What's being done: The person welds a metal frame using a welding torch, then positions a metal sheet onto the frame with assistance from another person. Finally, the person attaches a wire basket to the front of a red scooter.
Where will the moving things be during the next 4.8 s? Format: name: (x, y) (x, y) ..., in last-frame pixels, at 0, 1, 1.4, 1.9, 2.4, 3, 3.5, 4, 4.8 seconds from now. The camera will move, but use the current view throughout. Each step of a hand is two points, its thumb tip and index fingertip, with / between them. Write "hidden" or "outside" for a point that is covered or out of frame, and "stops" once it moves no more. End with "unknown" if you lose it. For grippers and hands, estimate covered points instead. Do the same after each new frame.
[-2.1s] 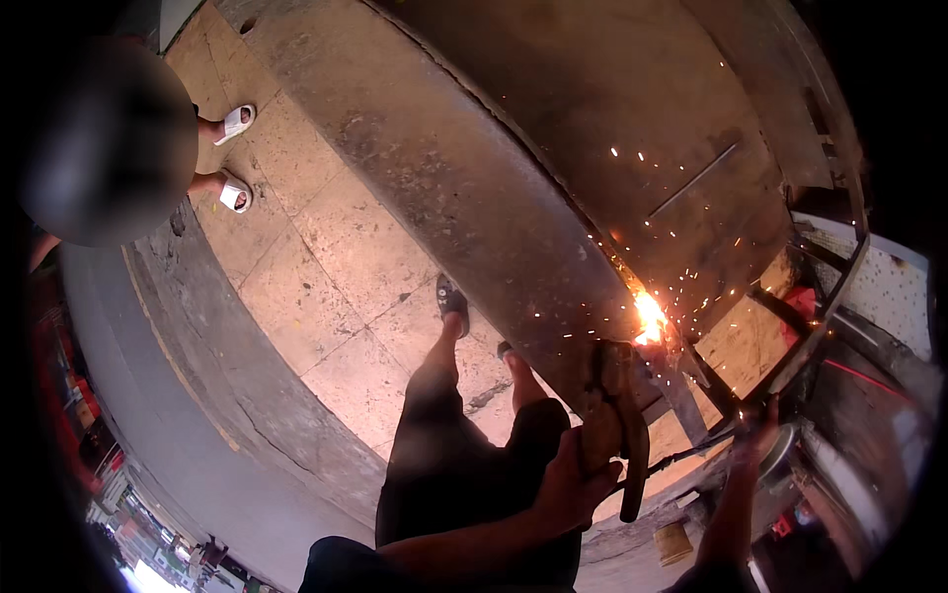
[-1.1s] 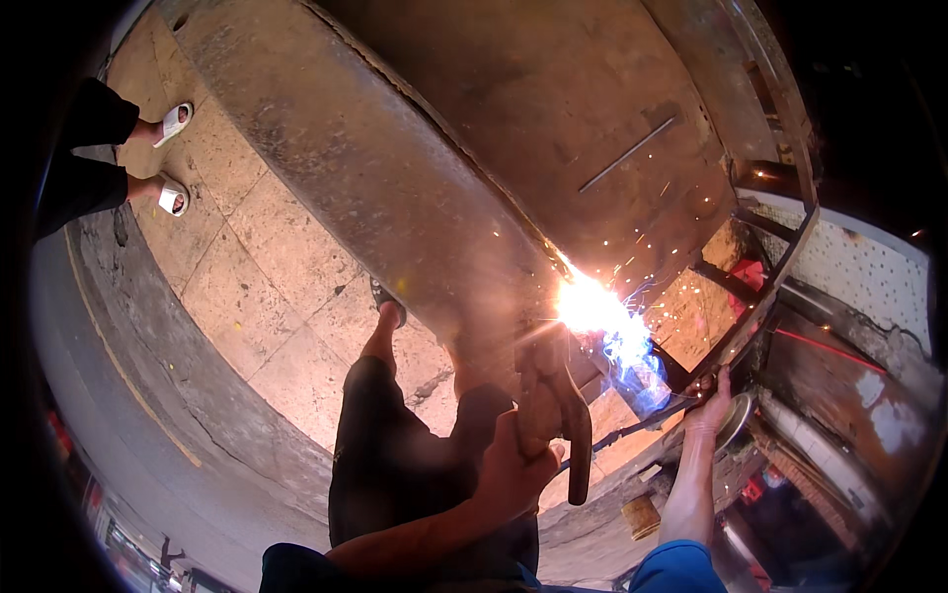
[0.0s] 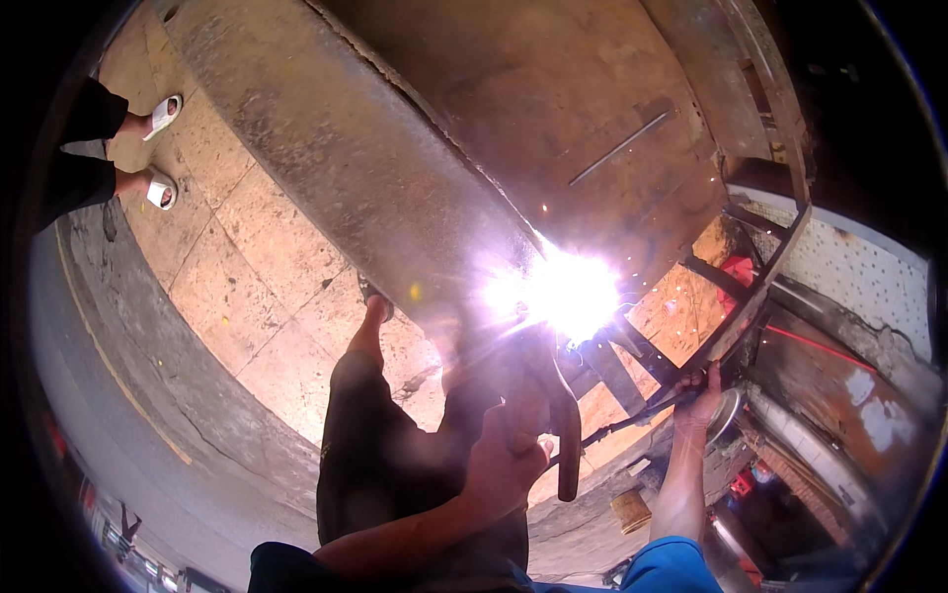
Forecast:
welding electrode holder: (536, 393) (537, 391) (537, 390) (532, 400) (537, 395) (575, 447) (604, 485) (536, 510) (577, 478)
black welding cable: (630, 421) (633, 417) (632, 418) (634, 414) (638, 413) (634, 413) (675, 408) (640, 429) (642, 394)
left hand: (546, 443)/(519, 411) (546, 441)/(518, 413) (542, 442)/(523, 413) (546, 450)/(516, 416) (548, 446)/(520, 416) (549, 441)/(526, 409) (606, 538)/(579, 499) (569, 538)/(545, 503) (607, 486)/(587, 480)
right hand: (719, 363)/(705, 365) (719, 361)/(705, 364) (718, 363)/(705, 367) (718, 361)/(707, 363) (719, 362)/(706, 365) (719, 359)/(708, 362) (725, 361)/(715, 366) (718, 355)/(708, 361) (712, 321)/(702, 323)

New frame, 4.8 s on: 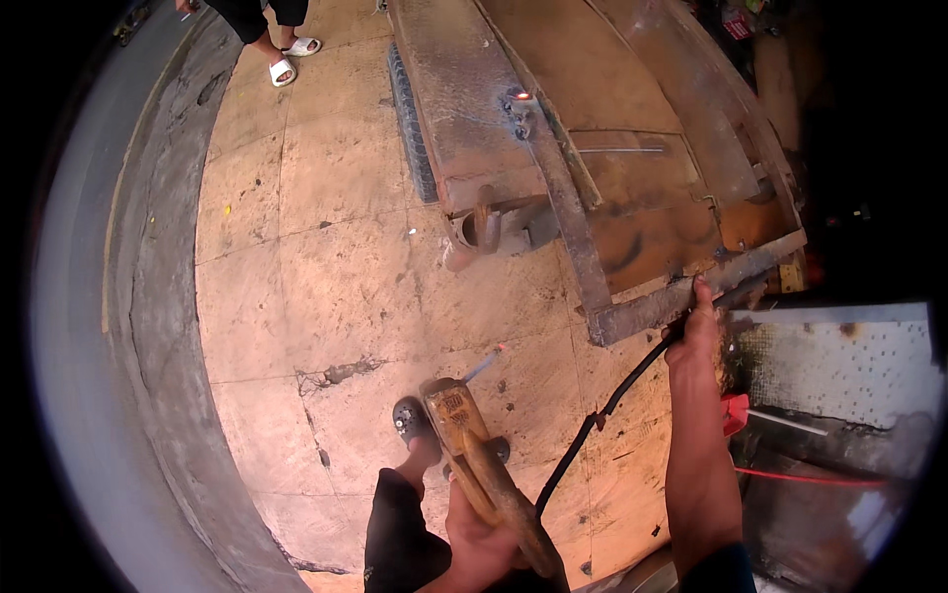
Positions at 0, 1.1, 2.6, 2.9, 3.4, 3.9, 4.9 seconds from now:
welding electrode holder: (477, 467) (385, 356) (399, 332) (401, 338) (403, 339) (380, 358) (291, 453)
black welding cable: (610, 403) (523, 353) (511, 349) (514, 356) (518, 353) (543, 352) (684, 318)
left hand: (524, 507)/(492, 479) (413, 375)/(421, 379) (413, 349)/(421, 341) (417, 354)/(425, 348) (418, 356)/(426, 350) (410, 380)/(413, 363) (379, 473)/(361, 440)
right hand: (706, 276)/(695, 292) (730, 286)/(710, 298) (716, 286)/(678, 311) (719, 283)/(673, 307) (703, 278)/(676, 307) (711, 291)/(701, 310) (915, 241)/(926, 232)

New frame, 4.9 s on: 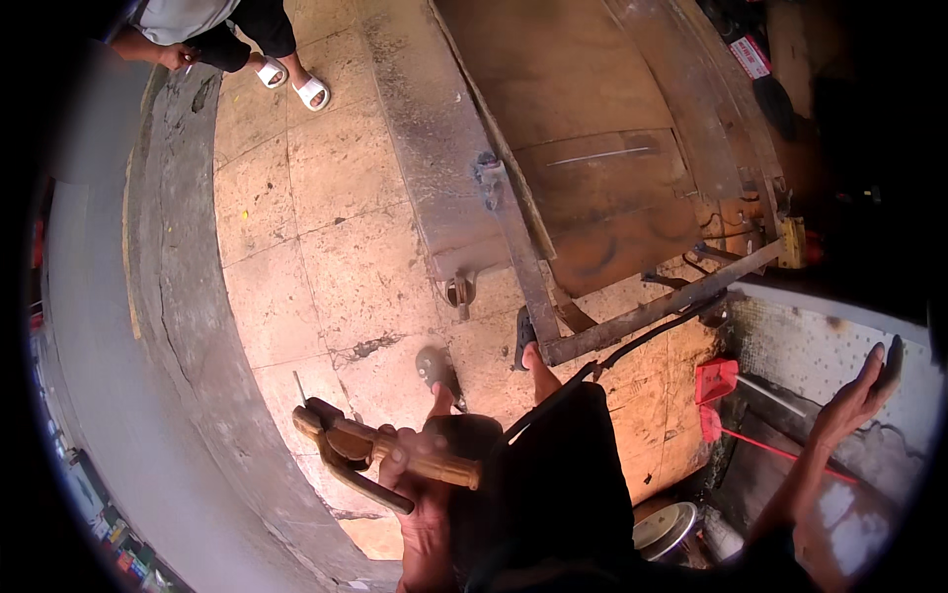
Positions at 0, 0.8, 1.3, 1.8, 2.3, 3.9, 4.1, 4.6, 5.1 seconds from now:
welding electrode holder: (370, 449) (440, 510) (436, 480) (414, 470) (498, 520) (931, 242) (915, 176) (893, 142) (858, 112)
black welding cable: (590, 371) (676, 359) (675, 368) (689, 345) (660, 349) (861, 263) (898, 255) (887, 216) (849, 194)
left hand: (413, 454)/(403, 437) (478, 526)/(468, 512) (472, 501)/(463, 482) (460, 484)/(452, 473) (572, 558)/(555, 515) unknown
right hand: (841, 339)/(870, 327) (520, 323)/(549, 279) (530, 284)/(542, 274) (519, 297)/(531, 288) (716, 339)/(689, 345) (895, 241)/(889, 232) (923, 226)/(917, 221) (907, 203)/(903, 198) (871, 202)/(868, 200)

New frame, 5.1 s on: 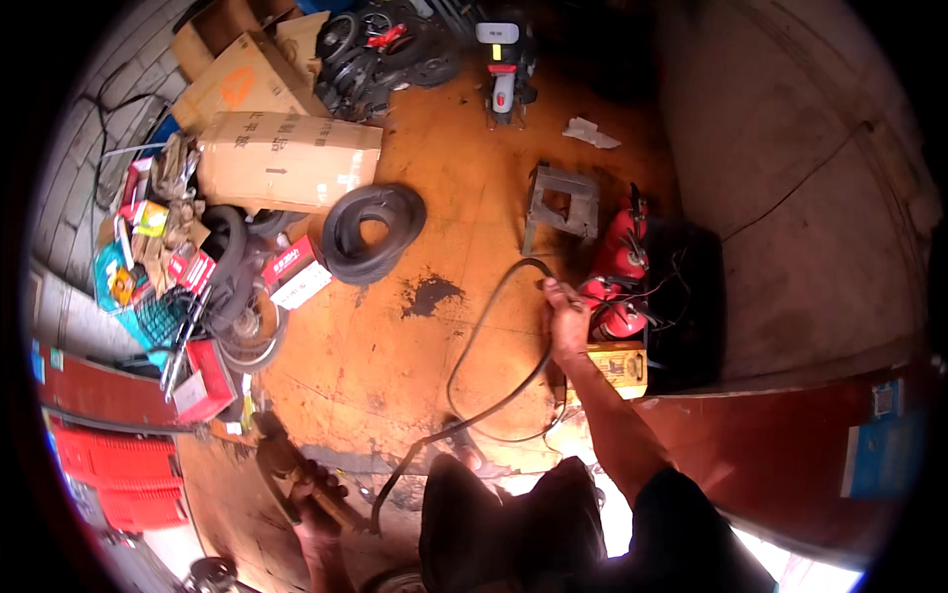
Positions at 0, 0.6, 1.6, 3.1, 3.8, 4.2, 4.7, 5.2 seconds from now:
welding electrode holder: (299, 477) (426, 230) (481, 153) (482, 288) (532, 292) stops
black welding cable: (526, 371) (516, 273) (536, 210) (519, 327) (502, 336) stops
left hand: (309, 481)/(308, 467) (445, 237)/(436, 236) (491, 156)/(485, 154) (484, 296)/(482, 298) (458, 292)/(456, 288) (390, 287)/(395, 285) (479, 427)/(493, 411) outside
right hand: (547, 280)/(539, 287) (752, 269)/(759, 264) (872, 140)/(866, 150) (500, 390)/(499, 384) (474, 403)/(474, 403) (409, 383)/(422, 385) (414, 561)/(417, 558) (336, 520)/(334, 515)

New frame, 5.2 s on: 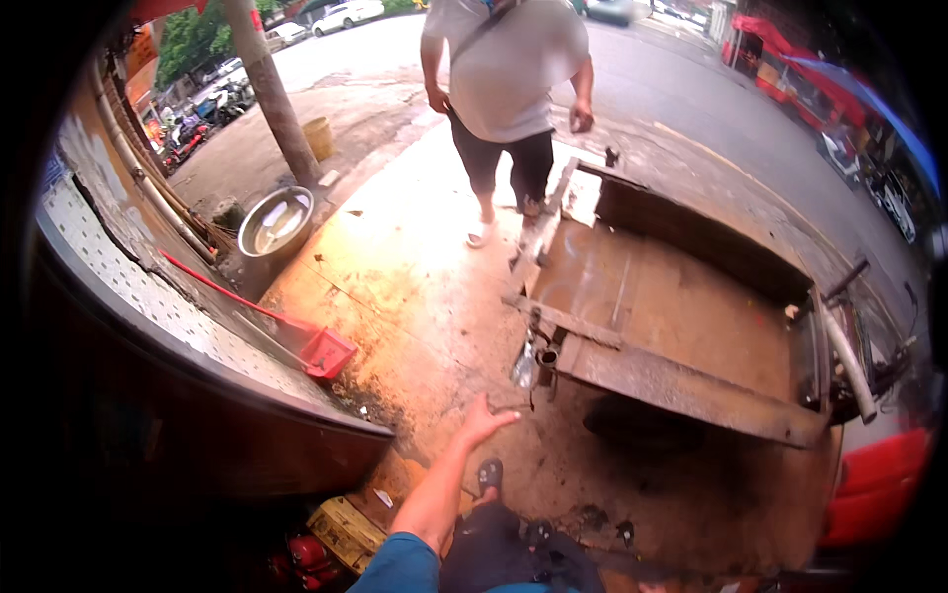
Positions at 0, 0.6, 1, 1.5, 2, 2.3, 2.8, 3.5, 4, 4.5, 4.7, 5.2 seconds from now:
metal ground clamp: (526, 363) (548, 372) (510, 386) (405, 510) hidden outside outside (423, 535) (413, 526) stops
thin welding rod: hidden hidden (634, 283) hidden hidden hidden (602, 297) (563, 435) outside outside hidden hidden
left hand: (526, 417)/(496, 396) (550, 395)/(527, 378) (515, 412)/(502, 400) (471, 554)/(453, 515) unknown
right hand: (643, 575)/(644, 577) (657, 526)/(657, 528) (673, 535)/(673, 537) (602, 447)/(602, 425) (595, 486)/(597, 475) (567, 462)/(571, 454) (585, 309)/(576, 319) (593, 461)/(595, 456) outside (592, 538)/(592, 526) (627, 526)/(628, 514) (614, 515)/(620, 501)

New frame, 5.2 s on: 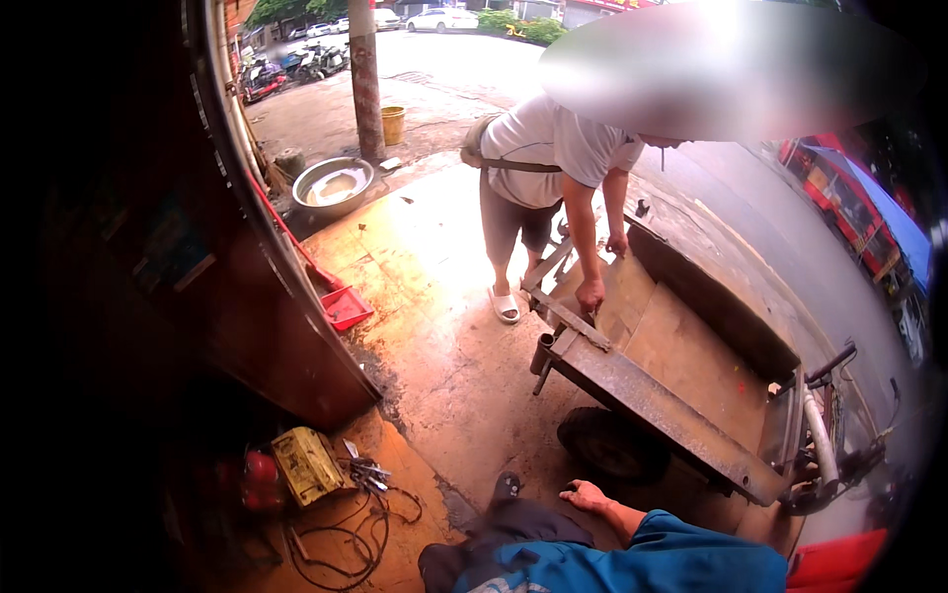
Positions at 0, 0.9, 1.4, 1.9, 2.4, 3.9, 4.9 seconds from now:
rusty metal sheet: (610, 296) (610, 296) (610, 296) (610, 296) (610, 296) (594, 307) (599, 302)
left hand: (414, 592)/outside (376, 423)/(372, 419) (376, 371)/(372, 370) (381, 348)/(376, 345) (410, 306)/(406, 306) (538, 332)/(523, 333) (558, 323)/(546, 320)
right hand: (568, 494)/(576, 486) (572, 483)/(574, 488) (557, 433)/(564, 440) (570, 391)/(575, 396) (593, 364)/(604, 366) (606, 343)/(612, 346) (605, 346)/(610, 348)

